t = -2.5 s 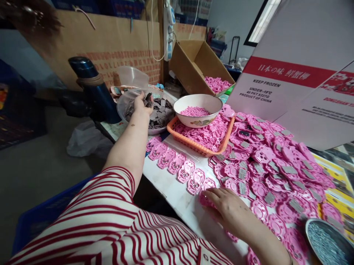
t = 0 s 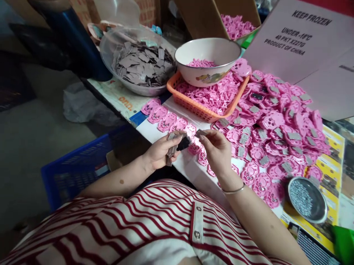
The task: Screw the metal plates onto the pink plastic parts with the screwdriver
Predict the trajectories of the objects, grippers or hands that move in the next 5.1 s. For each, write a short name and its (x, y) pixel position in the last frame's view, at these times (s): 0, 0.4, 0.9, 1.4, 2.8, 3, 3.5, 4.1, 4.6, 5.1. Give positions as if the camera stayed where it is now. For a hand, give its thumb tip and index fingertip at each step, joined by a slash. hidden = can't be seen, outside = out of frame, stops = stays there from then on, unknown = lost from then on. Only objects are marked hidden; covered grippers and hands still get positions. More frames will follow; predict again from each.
bunch of grey metal plates: (176, 144) (170, 147) (165, 138) (148, 128) (147, 129) (145, 128) (129, 122) (124, 98) stops
single grey metal plate: (198, 135) (184, 140) (177, 130) (152, 103) (150, 102) (153, 101) (155, 131) stops
pink plastic shell: (150, 107) (150, 107) (150, 107) (150, 107) (150, 107) (150, 107) (150, 107) (153, 102) (150, 100) (149, 98)
left hand: (186, 138)/(185, 133) (181, 138)/(183, 136) (173, 130)/(172, 126) (153, 119)/(152, 120) (150, 119)/(152, 119) (146, 118)/(148, 118) (133, 112)/(132, 113) (126, 87)/(122, 88) (127, 90)/(124, 90) (126, 91)/(124, 90)
right hand: (200, 136)/(201, 132) (192, 146)/(185, 144) (176, 129)/(181, 134) (154, 102)/(154, 104) (151, 102)/(155, 104) (151, 98)/(156, 105) (156, 125)/(158, 124) (163, 97)/(163, 102) (160, 96)/(163, 99) (163, 100)/(163, 102)

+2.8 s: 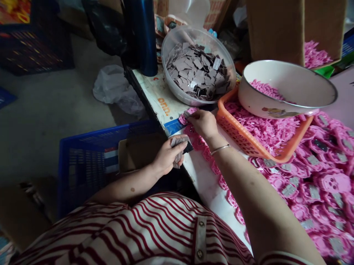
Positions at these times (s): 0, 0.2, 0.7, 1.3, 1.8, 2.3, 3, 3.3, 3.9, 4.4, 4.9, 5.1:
bunch of grey metal plates: (179, 148) (178, 146) (163, 136) (166, 107) stops
single grey metal plate: (186, 115) (191, 116) (183, 152) stops
left hand: (189, 141)/(186, 137) (185, 139)/(182, 135) (172, 128)/(168, 124) (173, 97)/(166, 96) (174, 103)/(168, 98) stops
right hand: (188, 116)/(190, 118) (191, 115)/(192, 121) (188, 145)/(189, 144) (201, 114)/(198, 118) (197, 111)/(198, 115) (202, 118)/(200, 119) (196, 203)/(197, 209) (194, 196)/(195, 196) (187, 137)/(187, 139) (192, 114)/(194, 117) (194, 114)/(193, 117) (194, 116)/(193, 119)

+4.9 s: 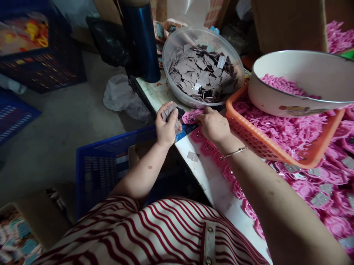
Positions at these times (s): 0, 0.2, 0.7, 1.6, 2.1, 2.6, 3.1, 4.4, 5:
bunch of grey metal plates: (171, 116) (170, 115) (172, 121) (193, 183) outside outside outside (210, 260) (212, 255)
pink plastic shell: (192, 116) (194, 116) (217, 147) outside outside outside outside (236, 260) (239, 260)
left hand: (177, 108)/(171, 104) (176, 108)/(170, 103) (174, 107)/(167, 105) (176, 142)/(179, 134) (248, 246)/(234, 215) outside/(232, 231) outside/(214, 241) outside/(219, 245) outside/(222, 242)
right hand: (200, 118)/(198, 120) (200, 120)/(199, 123) (227, 158)/(225, 160) outside outside outside outside outside/(229, 258) outside

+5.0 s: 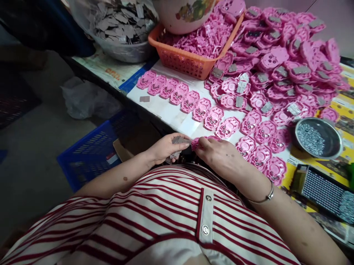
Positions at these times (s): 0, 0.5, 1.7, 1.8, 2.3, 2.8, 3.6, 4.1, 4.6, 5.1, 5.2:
bunch of grey metal plates: (179, 144) (177, 138) (123, 59) (125, 61) (124, 63) (127, 75) stops
pink plastic shell: (202, 142) (200, 136) (202, 132) (202, 132) (202, 133) stops
left hand: (192, 145)/(190, 141) (190, 137)/(187, 134) (128, 64)/(126, 59) (130, 66)/(129, 61) (135, 66)/(123, 59) (119, 62)/(120, 64) (194, 141)/(191, 143) (193, 139)/(191, 141) (190, 138)/(188, 141) stops
right hand: (202, 152)/(201, 153) (199, 143)/(198, 144) (203, 143)/(196, 139) (204, 144)/(196, 138) (218, 147)/(217, 139) (223, 153)/(224, 146) (208, 144)/(208, 138) (209, 142)/(208, 138) (207, 143)/(208, 138) (202, 142)/(203, 134) (197, 141)/(197, 134)

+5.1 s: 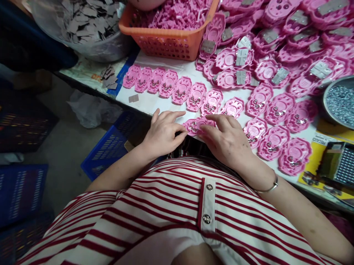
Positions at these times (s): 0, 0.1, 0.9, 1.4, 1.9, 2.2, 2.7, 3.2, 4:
left hand: (185, 131)/(185, 134) (185, 131)/(186, 133) (187, 131)/(187, 130) (188, 127)/(190, 129) (187, 125)/(188, 126) (194, 135)/(190, 130) (192, 133)/(191, 131) (191, 132)/(191, 130) (190, 130)/(191, 129)
right hand: (200, 134)/(201, 125) (195, 134)/(194, 126) (188, 130)/(188, 126) (191, 129)/(190, 125) (212, 124)/(208, 119) (216, 125)/(212, 120) (212, 127)/(208, 124) (194, 135)/(194, 132) (196, 136)/(191, 129)

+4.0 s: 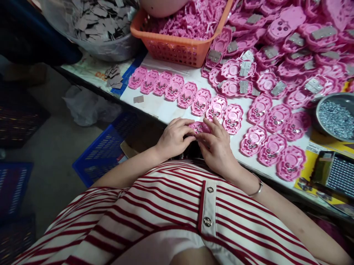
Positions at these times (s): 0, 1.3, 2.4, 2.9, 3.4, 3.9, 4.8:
left hand: (194, 134)/(195, 134) (195, 142)/(199, 142) (196, 135)/(197, 136) (198, 135)/(199, 133) (197, 135)/(197, 134) (195, 135)/(196, 137) (195, 136)/(196, 138)
right hand: (199, 140)/(194, 133) (200, 141)/(196, 140) (199, 139)/(198, 141) (199, 138)/(198, 139) (201, 138)/(200, 138) (203, 143)/(199, 137) (202, 147)/(195, 139)

